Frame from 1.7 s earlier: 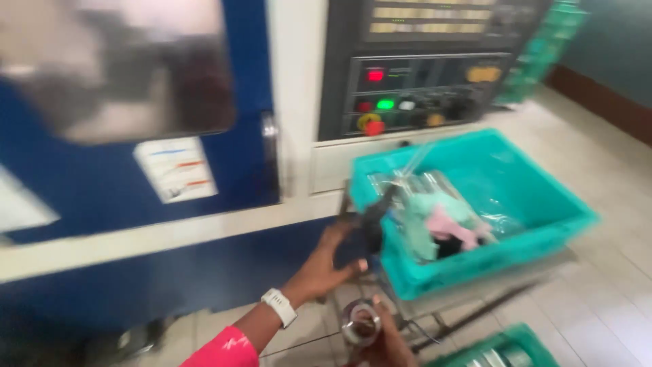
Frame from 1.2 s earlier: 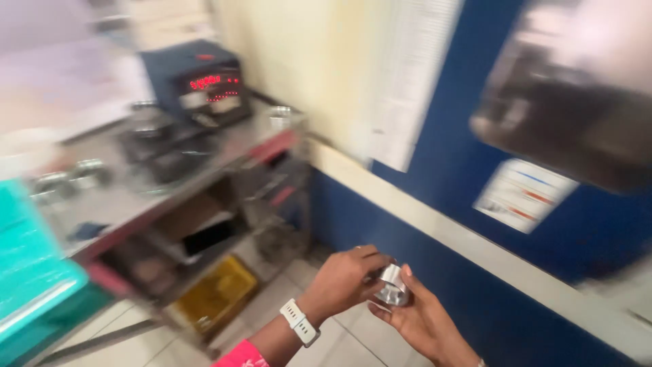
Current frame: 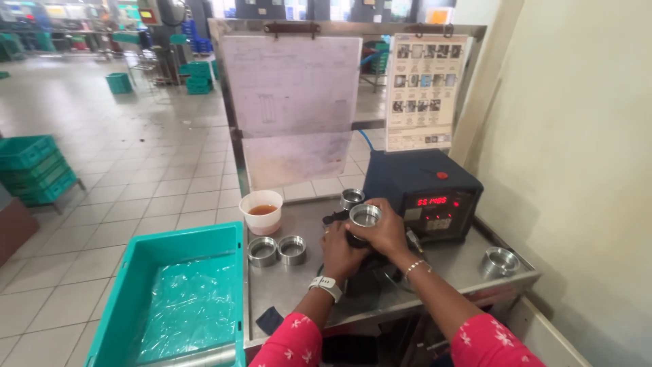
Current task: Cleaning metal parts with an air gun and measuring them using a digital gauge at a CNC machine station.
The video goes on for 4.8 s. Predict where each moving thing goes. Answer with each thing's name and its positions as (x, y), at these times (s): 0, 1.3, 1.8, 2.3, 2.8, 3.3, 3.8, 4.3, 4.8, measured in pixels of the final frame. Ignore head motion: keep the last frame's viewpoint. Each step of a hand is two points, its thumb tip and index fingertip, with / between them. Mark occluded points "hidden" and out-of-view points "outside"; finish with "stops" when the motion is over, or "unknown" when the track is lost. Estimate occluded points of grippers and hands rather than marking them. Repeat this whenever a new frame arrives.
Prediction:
machined steel ring: (365, 218) (362, 225) (363, 225) (363, 224) (362, 226) (362, 215) (267, 279) (271, 281) hidden
left hand: (372, 246)/(353, 223) (377, 248)/(349, 222) (377, 248)/(349, 222) (376, 247)/(349, 221) (380, 245)/(349, 211) (381, 227)/(354, 202) (279, 296)/(267, 259) (285, 290)/(277, 275) unknown
right hand: (348, 225)/(369, 205) (386, 218)/(385, 220) (387, 212)/(383, 216) (378, 213)/(376, 208) (389, 276)/(386, 284) outside outside outside unknown

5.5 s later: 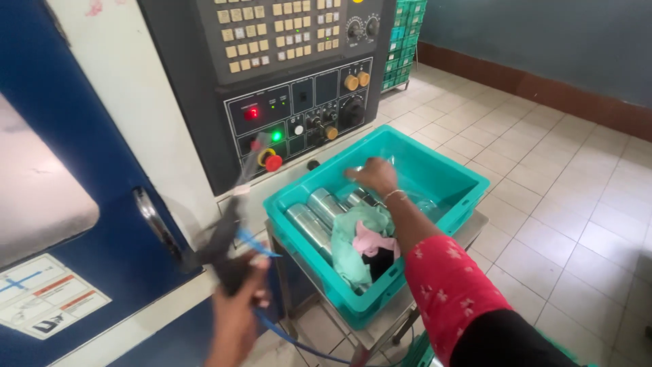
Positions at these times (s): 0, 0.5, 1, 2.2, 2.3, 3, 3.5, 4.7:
black air gun with blue trigger: (226, 245) (154, 202) (43, 245) outside outside outside outside outside
shiny steel ring blank: hidden (262, 230) (109, 310) outside outside outside outside outside
blue sliding machine door with window: (61, 214) (61, 214) outside hidden hidden hidden hidden hidden
left hand: (263, 267)/(260, 251) (196, 218)/(193, 205) (108, 260)/(112, 248) outside outside outside outside outside
right hand: (347, 174)/(366, 175) (294, 200)/(282, 250) (166, 258)/(95, 309) outside outside outside outside outside

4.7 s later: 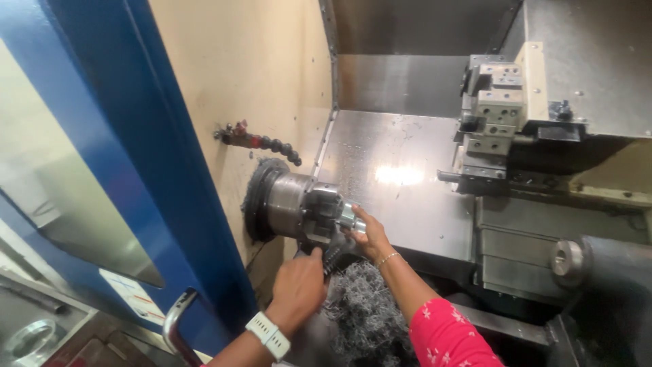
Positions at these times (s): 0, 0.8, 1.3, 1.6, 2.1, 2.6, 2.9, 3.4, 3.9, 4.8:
black air gun with blue trigger: (324, 255) (173, 271) (160, 276) (164, 277) (197, 271) (202, 274) (228, 281) (308, 342) outside outside
shiny steel ring blank: (351, 218) (340, 214) (341, 214) (339, 213) (338, 213) (340, 209) hidden hidden hidden hidden
machined steel ring: hidden hidden hidden hidden (365, 232) (352, 240) (406, 360) outside outside outside
blue sliding machine door with window: (97, 189) (97, 189) (97, 189) (97, 189) (122, 188) (112, 173) (213, 190) (301, 297) outside outside
left hand: (327, 275)/(316, 263) (209, 296)/(201, 273) (197, 294)/(184, 277) (204, 298)/(192, 283) (231, 292)/(227, 272) (236, 306)/(239, 292) (284, 316)/(287, 289) outside/(344, 333) unknown
right hand: (356, 206)/(352, 212) (341, 209)/(340, 211) (340, 211)/(341, 212) (339, 210)/(340, 211) (341, 206)/(341, 209) (355, 221)/(356, 228) outside/(420, 358) outside outside outside

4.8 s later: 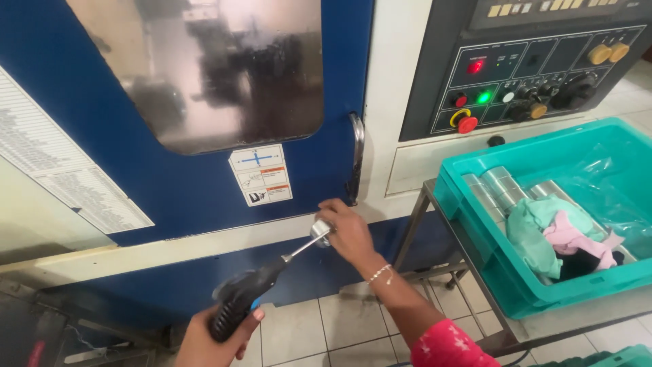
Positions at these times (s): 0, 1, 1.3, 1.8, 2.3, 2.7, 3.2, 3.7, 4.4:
black air gun with blue trigger: (244, 294) (234, 315) (240, 309) (237, 297) (223, 301) (227, 306) (217, 290) (202, 299) (168, 309)
machined steel ring: (322, 233) (329, 234) (332, 234) (334, 218) (323, 231) (321, 227) (316, 223) (290, 214) (252, 221)
left hand: (261, 312)/(250, 324) (243, 327)/(229, 318) (248, 319)/(232, 316) (252, 310)/(237, 304) (238, 318)/(219, 319) (239, 317)/(223, 310) (234, 305)/(216, 306) (217, 309)/(203, 314) (183, 321)/(175, 330)
right hand: (326, 224)/(323, 215) (303, 204)/(301, 219) (304, 208)/(309, 218) (308, 196)/(319, 205) (295, 211)/(302, 214) (292, 203)/(299, 209) (285, 207)/(285, 210) (276, 191)/(279, 198) (224, 213)/(238, 214)

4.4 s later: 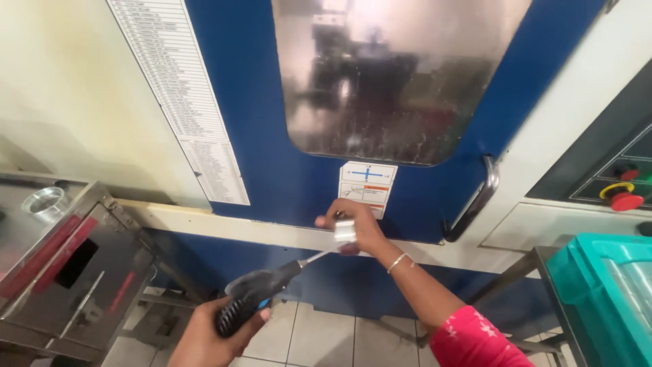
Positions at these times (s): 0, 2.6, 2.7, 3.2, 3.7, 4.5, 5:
black air gun with blue trigger: (255, 294) (403, 242) (482, 239) (641, 327) hidden hidden hidden
machined steel ring: (345, 233) (487, 326) (495, 350) outside outside outside outside
left hand: (267, 311)/(255, 315) (428, 267)/(423, 256) (491, 267)/(488, 256) (597, 362)/(598, 306) outside outside outside
right hand: (323, 218)/(334, 221) (492, 321)/(485, 318) (502, 345)/(493, 345) outside (263, 366)/outside outside outside

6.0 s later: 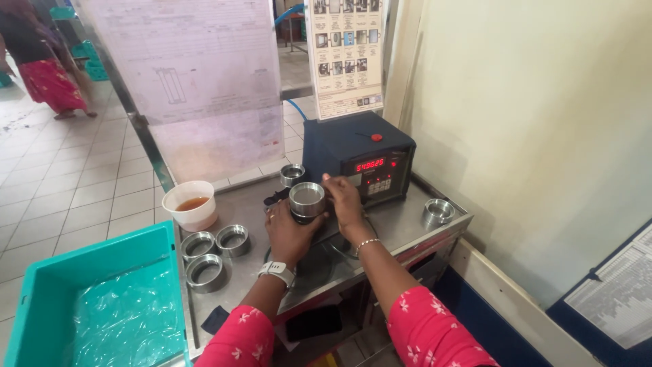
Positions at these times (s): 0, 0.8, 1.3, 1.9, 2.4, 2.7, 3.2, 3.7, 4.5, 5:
machined steel ring: (205, 273) (205, 273) (205, 273) (205, 273) (205, 273) (205, 273) (204, 277) (202, 280) (181, 305) (171, 342)
machined steel ring: (307, 200) (306, 199) (301, 201) (176, 224) (118, 338) (163, 311) (136, 324) (190, 334) (185, 338) (181, 341)
small dark blue abrasive cloth: (215, 319) (215, 319) (215, 319) (215, 319) (216, 326) (182, 301) (152, 311) (184, 290) (187, 294) hidden
left hand: (326, 217)/(292, 200) (327, 216)/(297, 204) (323, 213)/(287, 191) (176, 221)/(188, 219) (124, 348)/(104, 324) (163, 323)/(142, 308) (132, 318)/(138, 307) (183, 324)/(186, 326) (165, 306)/(138, 294) (167, 332)/(144, 338)
right hand: (329, 178)/(325, 186) (324, 182)/(323, 185) (324, 179)/(324, 195) (251, 284)/(255, 277) (210, 320)/(215, 318) (181, 293)/(180, 286) (163, 300)/(161, 282) (187, 297)/(183, 277) (183, 289)/(178, 279) (190, 270)/(186, 246)

